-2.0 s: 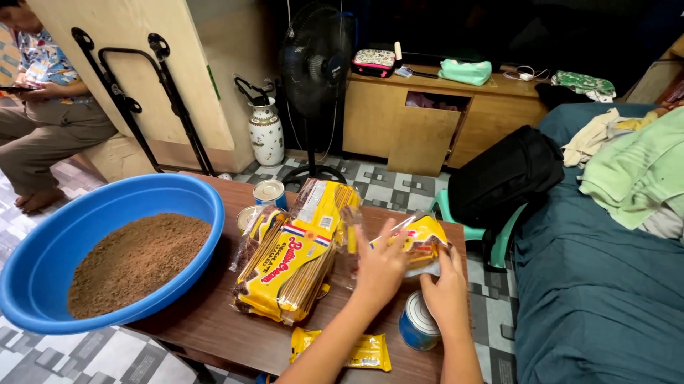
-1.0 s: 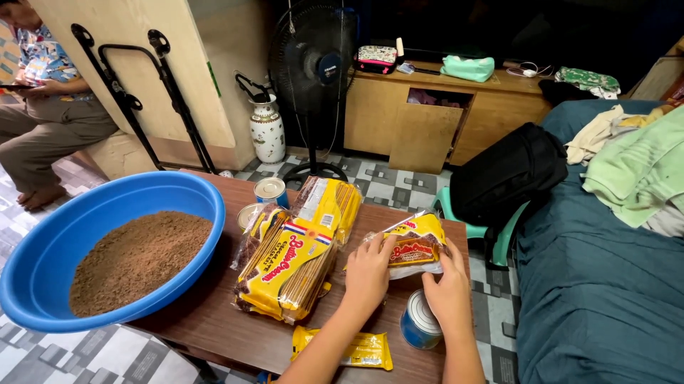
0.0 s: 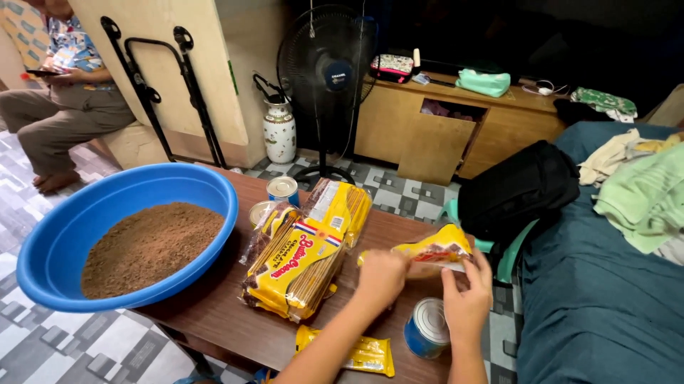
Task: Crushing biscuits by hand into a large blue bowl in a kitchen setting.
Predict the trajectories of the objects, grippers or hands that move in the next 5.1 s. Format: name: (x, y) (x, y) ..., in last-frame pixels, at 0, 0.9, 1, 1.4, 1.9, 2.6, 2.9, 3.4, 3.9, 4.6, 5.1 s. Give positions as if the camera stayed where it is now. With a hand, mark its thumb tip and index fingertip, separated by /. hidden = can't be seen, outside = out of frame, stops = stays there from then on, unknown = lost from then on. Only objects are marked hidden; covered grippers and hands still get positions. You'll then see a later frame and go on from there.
opened yellow biscuit bag: (422, 254) (412, 261) (414, 267) (382, 252) (391, 270) (385, 267) stops
blue-labelled tin can: (427, 327) (427, 327) (427, 327) (427, 327) (427, 327) (427, 327) (427, 327) (427, 327) (430, 335) (400, 353) (396, 352)
left hand: (399, 265)/(402, 264) (412, 265)/(400, 241) (407, 275)/(411, 247) (401, 256)/(402, 258) (400, 270)/(403, 267) (351, 297)/(358, 282) (313, 321)/(251, 277) (298, 326)/(252, 305) (312, 381)/(311, 352) (323, 378)/(319, 345) (323, 380)/(318, 344)
right hand: (447, 270)/(460, 256) (450, 271)/(463, 250) (449, 271)/(461, 250) (449, 270)/(461, 251) (448, 271)/(460, 251) (452, 273)/(463, 254) (454, 274)/(465, 256) (450, 323)/(480, 298) (410, 339)/(458, 307) (371, 370)/(401, 320) (378, 368)/(403, 323)

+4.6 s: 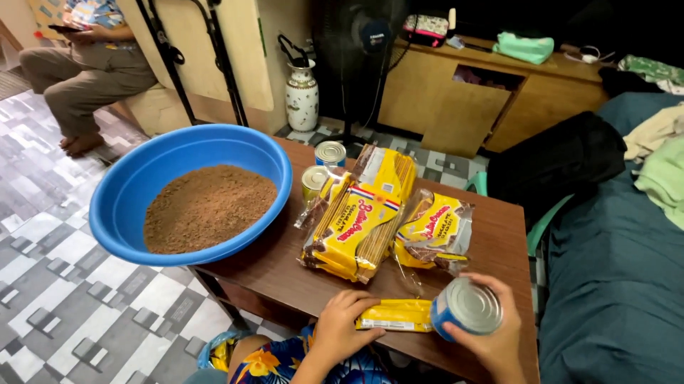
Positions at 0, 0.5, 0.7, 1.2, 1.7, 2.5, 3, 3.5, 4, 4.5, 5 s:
blue-labelled tin can: (466, 309) (456, 309) (474, 308) (456, 306) (476, 307) (431, 305) (403, 305) (392, 302) (389, 305) (409, 303) (411, 302)
small yellow biscuit packet: (402, 316) (401, 316) (402, 315) (401, 317) (400, 315) (390, 313) (374, 316) (367, 314) (437, 311) (374, 317) (378, 317)
left hand: (385, 329)/(379, 300) (385, 332)/(377, 300) (384, 331)/(376, 300) (385, 332)/(376, 300) (383, 330)/(375, 299) (371, 329)/(365, 284) (369, 333)/(365, 284) (371, 340)/(364, 281) (374, 342)/(362, 282) (373, 341)/(364, 283) (374, 339)/(366, 287)
right hand: (440, 323)/(470, 279) (441, 323)/(465, 282) (449, 325)/(478, 278) (441, 323)/(458, 281) (452, 323)/(476, 278) (406, 324)/(430, 279) (386, 324)/(401, 285) (372, 323)/(392, 286) (371, 323)/(395, 287) (386, 322)/(409, 287) (395, 319)/(415, 284)

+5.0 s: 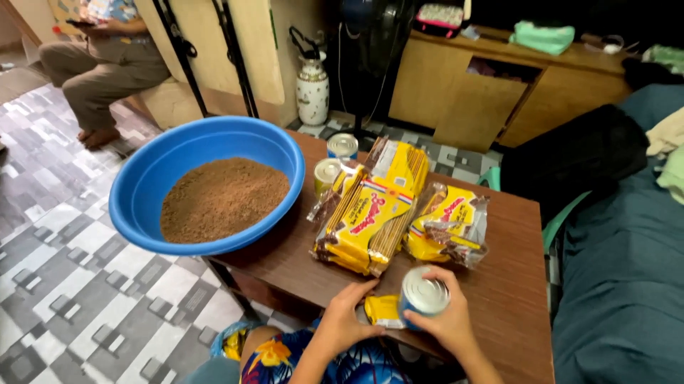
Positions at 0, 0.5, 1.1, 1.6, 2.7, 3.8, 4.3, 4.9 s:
blue-labelled tin can: (423, 295) (450, 296) (485, 289) (478, 299) (422, 298) (456, 288) (456, 294) (410, 292)
small yellow biscuit packet: (389, 310) (404, 308) (413, 307) (413, 310) (386, 313) (406, 306) (405, 305) (377, 311)
left hand: (386, 331)/(378, 280) (386, 331)/(380, 297) (384, 329)/(379, 299) (384, 329)/(379, 299) (387, 338)/(388, 305) (377, 297)/(358, 311) (387, 306)/(375, 280) (381, 327)/(372, 287)
right hand: (407, 312)/(428, 278) (424, 312)/(448, 279) (461, 303)/(488, 275) (456, 313)/(480, 283) (402, 316)/(421, 281) (436, 303)/(465, 273) (437, 309)/(458, 280) (393, 307)/(412, 276)

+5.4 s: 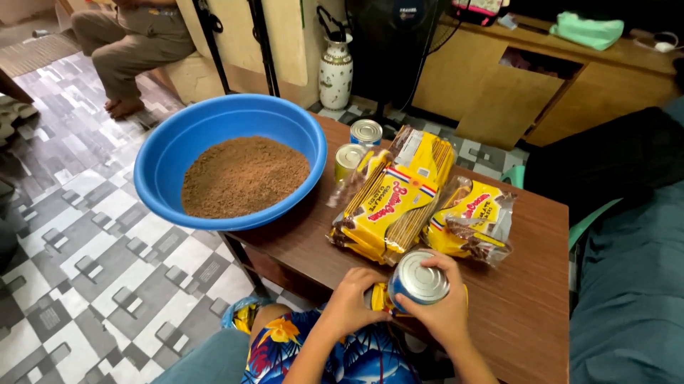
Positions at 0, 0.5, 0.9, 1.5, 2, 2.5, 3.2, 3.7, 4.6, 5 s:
blue-labelled tin can: (419, 281) (411, 284) (413, 288) (418, 292) (436, 289) (462, 291) (477, 295) (478, 292) (461, 288) (454, 290)
small yellow biscuit packet: (383, 299) (382, 299) (382, 298) (386, 299) (400, 300) (410, 299) (420, 303) (419, 301) (412, 302) (408, 302)
left hand: (391, 319)/(386, 283) (385, 317)/(385, 280) (387, 319)/(382, 285) (387, 320)/(372, 289) (386, 319)/(372, 289) (385, 318)/(371, 289) (404, 319)/(403, 288) (402, 319)/(401, 288) (401, 319)/(400, 286) (393, 316)/(393, 281)
right hand: (397, 295)/(421, 266) (393, 301)/(412, 271) (390, 305)/(414, 275) (398, 309)/(416, 279) (418, 310)/(437, 278) (437, 309)/(458, 278) (458, 310)/(480, 281) (463, 311)/(484, 280) (435, 303)/(459, 276) (431, 306)/(454, 278)

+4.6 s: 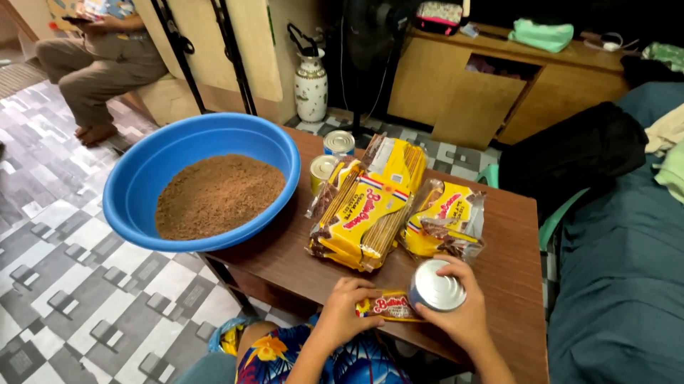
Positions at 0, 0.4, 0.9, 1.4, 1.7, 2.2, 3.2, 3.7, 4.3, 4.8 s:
blue-labelled tin can: (437, 288) (430, 290) (424, 291) (404, 288) (391, 288) (413, 292) (443, 296) (430, 290) (425, 289) (418, 285)
small yellow biscuit packet: (393, 306) (389, 307) (384, 306) (371, 304) (360, 303) (378, 304) (395, 307) (393, 309) (385, 304) (382, 304)
left hand: (384, 324)/(380, 291) (376, 322)/(373, 287) (365, 321)/(362, 283) (365, 321)/(362, 280) (367, 322)/(361, 278) (368, 323)/(360, 281) (384, 326)/(378, 289) (384, 328)/(377, 289) (370, 320)/(367, 284) (364, 322)/(364, 285)
right hand: (413, 305)/(434, 276) (411, 308)/(430, 279) (405, 309)/(423, 280) (385, 308)/(403, 280) (373, 308)/(391, 280) (397, 311)/(416, 283) (428, 316)/(443, 286) (420, 310)/(436, 281) (411, 310)/(425, 282) (403, 301)/(422, 276)

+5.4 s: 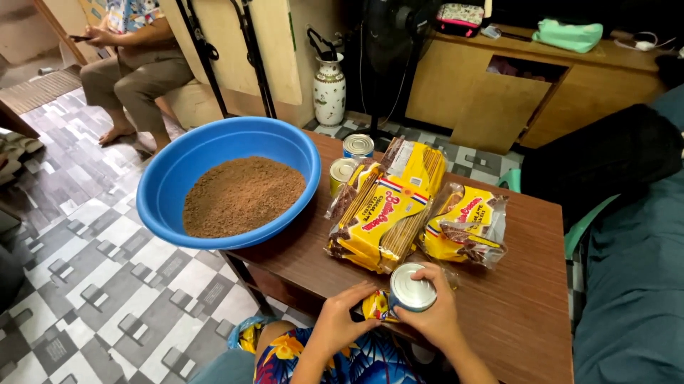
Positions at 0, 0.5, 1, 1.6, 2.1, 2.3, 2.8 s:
blue-labelled tin can: (413, 289) (404, 298) (445, 298) (469, 295) (462, 299) (462, 297) (471, 297)
small yellow biscuit packet: (381, 306) (372, 308) (397, 307) (410, 305) stops
right hand: (398, 308)/(415, 280) (384, 314)/(404, 286) (428, 320)/(443, 290) (453, 318)/(468, 291) (456, 324)/(462, 293) (459, 321)/(464, 290) (466, 325)/(474, 292)

